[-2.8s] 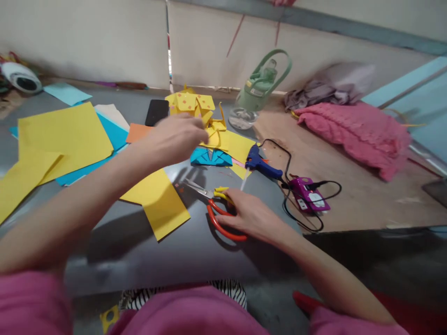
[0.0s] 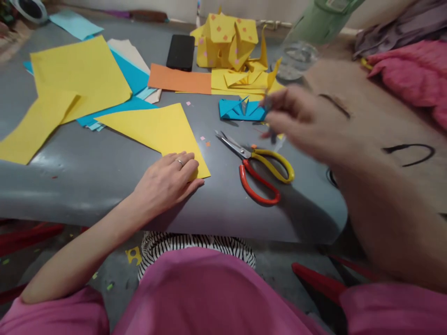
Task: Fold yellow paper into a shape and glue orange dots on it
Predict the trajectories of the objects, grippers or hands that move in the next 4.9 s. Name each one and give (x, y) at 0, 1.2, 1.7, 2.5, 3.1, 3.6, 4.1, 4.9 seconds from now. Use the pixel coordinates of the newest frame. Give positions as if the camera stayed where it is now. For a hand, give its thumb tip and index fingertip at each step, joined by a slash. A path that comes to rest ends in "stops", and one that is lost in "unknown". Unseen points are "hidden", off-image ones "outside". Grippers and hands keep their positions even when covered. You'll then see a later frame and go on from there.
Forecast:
yellow paper folded into a triangle: (159, 132) (156, 133) (157, 134) (146, 164) (141, 167) (140, 161) (135, 165) (133, 171)
metal tweezers: (269, 116) (227, 178) (226, 180) (227, 186) (221, 180) (222, 181) (216, 178) (220, 175)
left hand: (201, 179)/(193, 174) (197, 169)/(196, 168) (196, 172)/(201, 167) (214, 205)/(211, 186) (204, 220)/(198, 181) (189, 197)/(195, 180) (183, 185)/(194, 173) (190, 195)/(197, 178)
right hand: (272, 107)/(266, 120) (226, 175)/(229, 172) (223, 173)/(227, 168) (230, 190)/(230, 189) (225, 183)/(228, 187) (223, 181)/(228, 184) (215, 182)/(223, 183) (223, 173)/(228, 174)

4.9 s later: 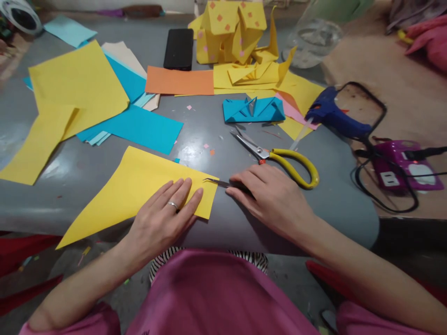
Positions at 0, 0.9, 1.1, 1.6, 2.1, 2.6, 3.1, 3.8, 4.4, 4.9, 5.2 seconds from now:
yellow paper folded into a triangle: (131, 189) (133, 190) (132, 190) (134, 187) (141, 162) (141, 160) (141, 160) (143, 166) stops
metal tweezers: (226, 185) (221, 178) (222, 177) (221, 176) (216, 187) (217, 186) (210, 181) (208, 182) (208, 178) (206, 176) (206, 174)
left hand: (194, 208)/(201, 191) (203, 219)/(202, 191) (203, 218)/(202, 191) (202, 218)/(202, 191) (190, 194)/(174, 157) (191, 190)/(173, 155) (190, 189)/(174, 155) (195, 195)/(176, 160) stops
right hand: (229, 184)/(234, 184) (225, 179)/(231, 180) (227, 178)/(234, 180) (224, 175)/(229, 178) (223, 191)/(225, 190) (222, 186)/(227, 189) (219, 182)/(226, 187) (217, 181)/(224, 186) (212, 176)/(215, 178) (209, 175)/(214, 178) (207, 173)/(211, 176)

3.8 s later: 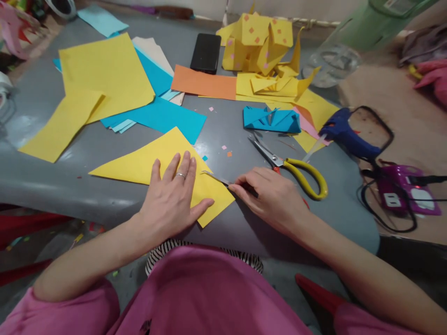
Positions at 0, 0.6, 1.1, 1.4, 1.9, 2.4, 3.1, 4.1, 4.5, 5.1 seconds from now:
yellow paper folded into a triangle: (163, 159) (164, 161) (163, 160) (164, 161) (162, 161) (162, 160) (178, 169) (181, 168) stops
metal tweezers: (223, 182) (223, 179) (221, 176) (221, 174) (218, 174) (211, 170) (222, 176) (218, 167) stops
left hand: (209, 193)/(194, 158) (207, 194)/(195, 161) (207, 193)/(195, 160) (207, 194)/(194, 160) (201, 190)/(179, 152) (195, 188)/(176, 151) (213, 200)/(197, 164) (206, 185)/(197, 152) (205, 184)/(197, 144) (205, 193)/(193, 159)
right hand: (233, 183)/(238, 188) (228, 177)/(230, 179) (225, 176)/(228, 179) (223, 174)/(226, 177) (222, 175)/(226, 178) (216, 170)/(220, 173) (226, 176)/(231, 181) (223, 166)/(226, 169) stops

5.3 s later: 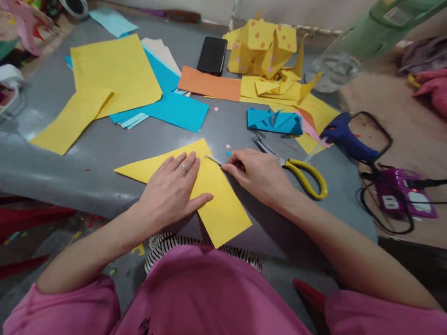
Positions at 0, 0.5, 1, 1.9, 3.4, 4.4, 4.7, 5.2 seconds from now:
yellow paper folded into a triangle: (186, 164) (186, 164) (185, 164) (190, 163) (238, 153) (230, 152) (218, 152) (216, 155)
metal tweezers: (220, 163) (217, 157) (217, 152) (238, 127) stops
left hand: (209, 193)/(199, 159) (209, 192)/(198, 159) (210, 192)/(199, 159) (202, 158)/(196, 137) (211, 136)/(198, 134) (220, 166)/(215, 173) (210, 172)/(210, 180) (213, 177)/(209, 183)
right hand: (227, 165)/(231, 168) (223, 158)/(226, 161) (218, 151)/(221, 154) (230, 183)/(230, 161) (290, 157)/(276, 145) (277, 149)/(269, 148) (276, 156)/(268, 158) (233, 178)/(233, 181)

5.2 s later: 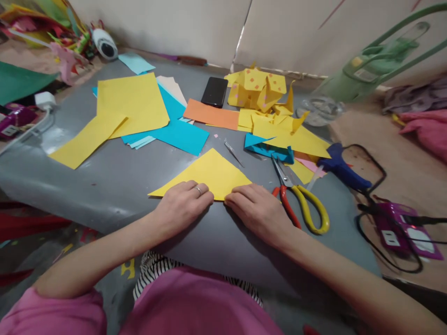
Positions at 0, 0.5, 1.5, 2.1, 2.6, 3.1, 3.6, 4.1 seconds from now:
yellow paper folded into a triangle: (212, 177) (212, 176) (209, 174) (205, 175) (205, 174) (208, 174) (203, 170) (203, 170)
left hand: (208, 198)/(204, 203) (200, 192)/(194, 197) (171, 187)/(163, 191) (143, 181)/(136, 186) (218, 219)/(219, 193) (219, 224)/(216, 194) (208, 220)/(207, 187) (209, 219)/(207, 188)
right hand: (227, 200)/(227, 202) (227, 192)/(233, 196) (228, 191)/(233, 195) (225, 189)/(232, 195) (225, 189)/(231, 195) (227, 192)/(236, 196) (231, 188)/(235, 193) (239, 188)/(246, 192)

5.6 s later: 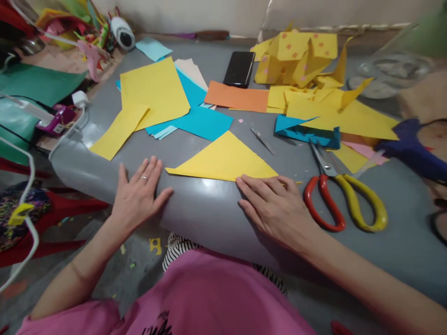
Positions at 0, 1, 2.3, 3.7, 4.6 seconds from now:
yellow paper folded into a triangle: (226, 159) (228, 160) (234, 153) stops
left hand: (171, 189)/(167, 159) (244, 221)/(236, 184) (228, 170)/(223, 174) (182, 152)/(178, 150) (217, 167)/(211, 170)
right hand: (241, 197)/(236, 181) (286, 206)/(291, 188) (251, 173)/(255, 176) (252, 167)/(260, 173) (250, 170)/(259, 174)

